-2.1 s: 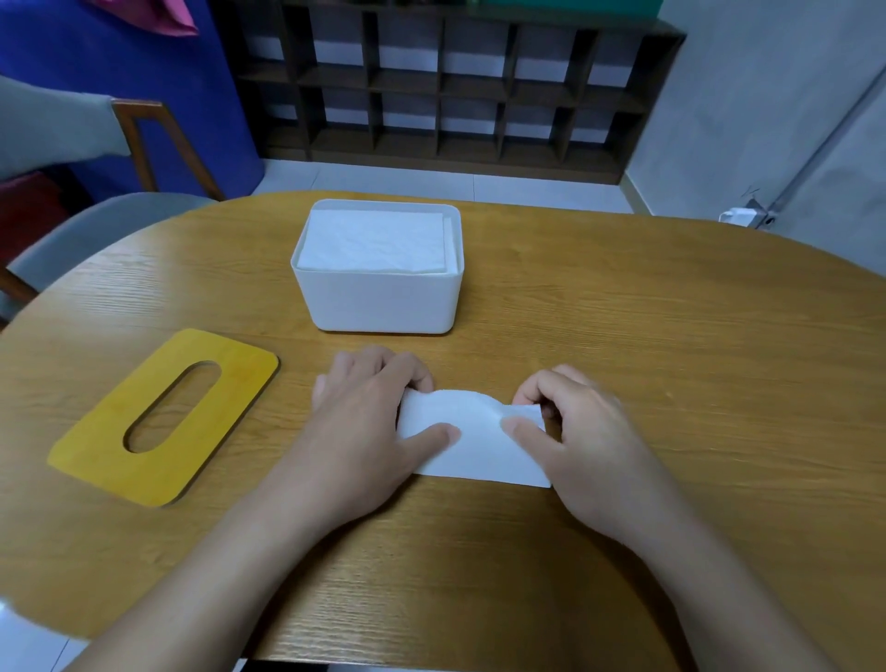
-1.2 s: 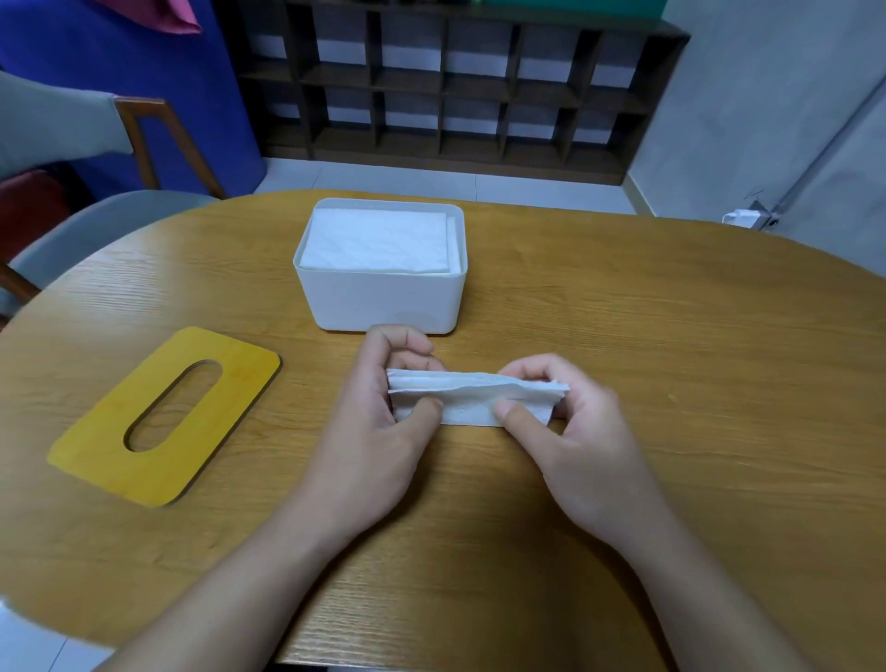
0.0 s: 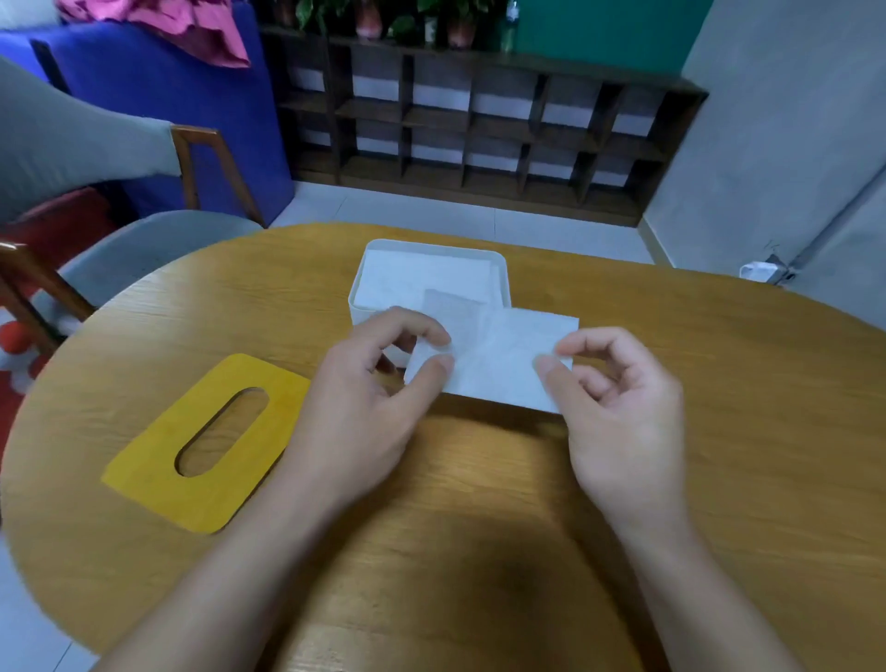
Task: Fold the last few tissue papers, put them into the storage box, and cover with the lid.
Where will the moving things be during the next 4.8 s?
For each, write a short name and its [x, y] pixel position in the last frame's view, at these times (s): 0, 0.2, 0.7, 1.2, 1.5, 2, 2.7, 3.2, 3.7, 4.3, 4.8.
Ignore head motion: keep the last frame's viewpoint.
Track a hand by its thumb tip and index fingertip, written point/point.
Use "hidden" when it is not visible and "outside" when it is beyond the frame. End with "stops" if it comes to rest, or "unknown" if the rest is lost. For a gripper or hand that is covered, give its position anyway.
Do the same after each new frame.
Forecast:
folded white tissue: [493, 355] [449, 272] [431, 281] stops
folded white tissue: hidden hidden hidden hidden outside outside outside outside outside [844, 285] [518, 426]
left hand: [442, 363]/[443, 354] [399, 296]/[404, 269] [394, 283]/[393, 279] [575, 328]/[572, 296] outside outside outside outside outside [873, 246]/[846, 230] [505, 431]/[513, 396]
right hand: [545, 362]/[559, 363] [508, 278]/[516, 272] [467, 288]/[480, 286] [626, 331]/[644, 286] outside outside outside outside unknown

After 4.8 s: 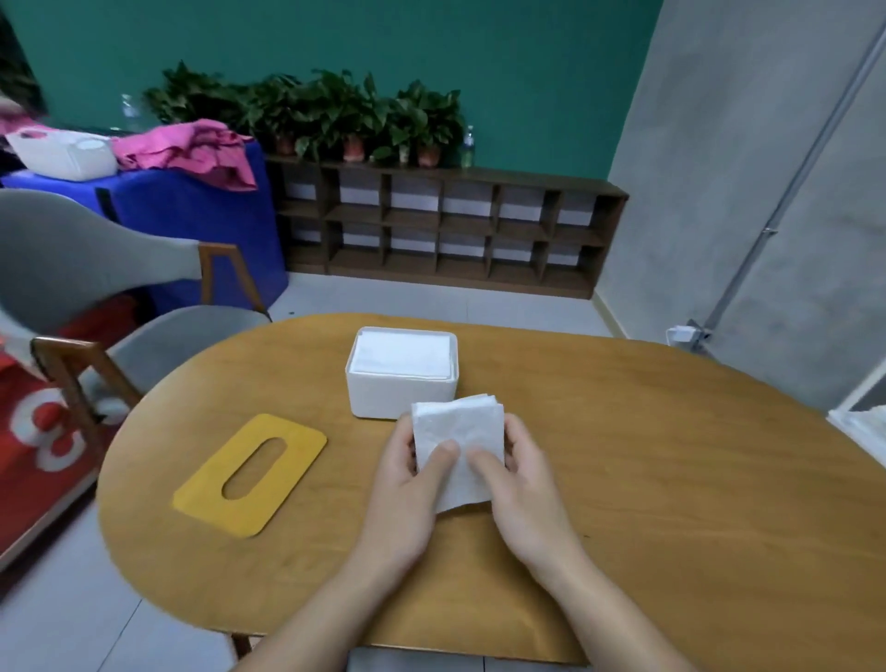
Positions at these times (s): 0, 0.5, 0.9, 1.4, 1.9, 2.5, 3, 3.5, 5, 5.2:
folded white tissue: [458, 446] [453, 458] [434, 460] [407, 331] [405, 342] [459, 411] stops
yellow slotted lid: [252, 471] [252, 471] [252, 471] [252, 471] [252, 471] [252, 471] [252, 471] [252, 471] [249, 469] [262, 443]
left hand: [446, 446]/[450, 424] [451, 467]/[442, 447] [422, 444]/[407, 427] [381, 314]/[375, 301] [378, 334]/[383, 309] [429, 368]/[405, 334] [460, 394]/[429, 351] [504, 453]/[460, 384] [283, 492]/[222, 431] [290, 492]/[242, 393]
right hand: [476, 452]/[471, 430] [452, 464]/[452, 448] [462, 474]/[460, 469] [439, 318]/[447, 306] [428, 335]/[434, 315] [381, 409]/[412, 335] [410, 439]/[433, 350] [441, 497]/[464, 387] [268, 450]/[287, 425] [296, 415]/[310, 400]

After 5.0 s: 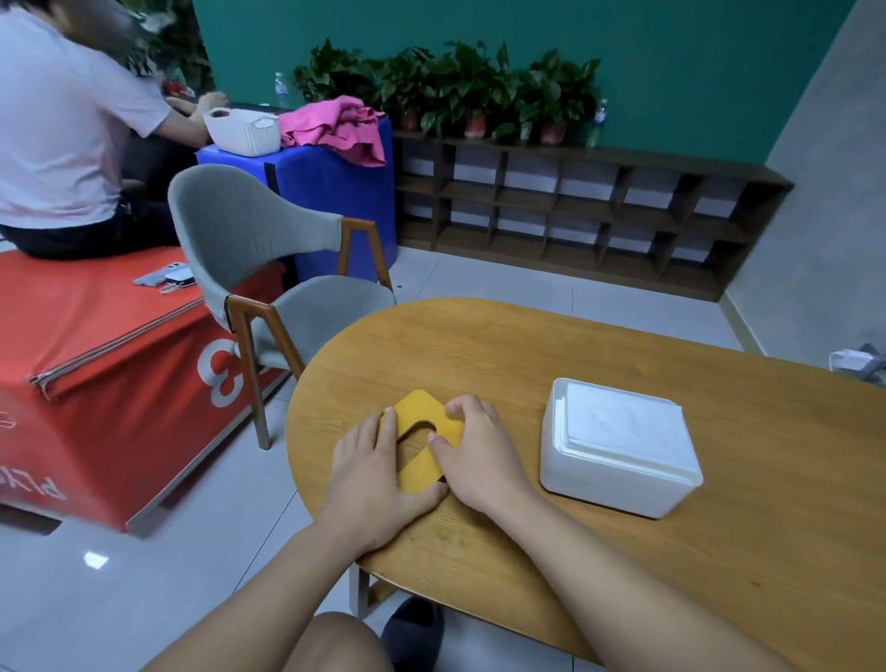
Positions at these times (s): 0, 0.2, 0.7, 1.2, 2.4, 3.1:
yellow slotted lid: [414, 443] [440, 426] [652, 405] [639, 419] [632, 426] [675, 357]
white storage box: [617, 452] [617, 452] [617, 452] [617, 452] [620, 453] [662, 382]
left hand: [449, 472]/[388, 403] [463, 475]/[417, 373] [630, 390]/[573, 331] [592, 398]/[557, 367] [578, 402]/[555, 368] [639, 341]/[611, 317]
right hand: [432, 429]/[447, 407] [471, 405]/[483, 391] [709, 405]/[713, 378] [690, 415]/[698, 392] [658, 424]/[678, 421] [704, 356]/[713, 358]

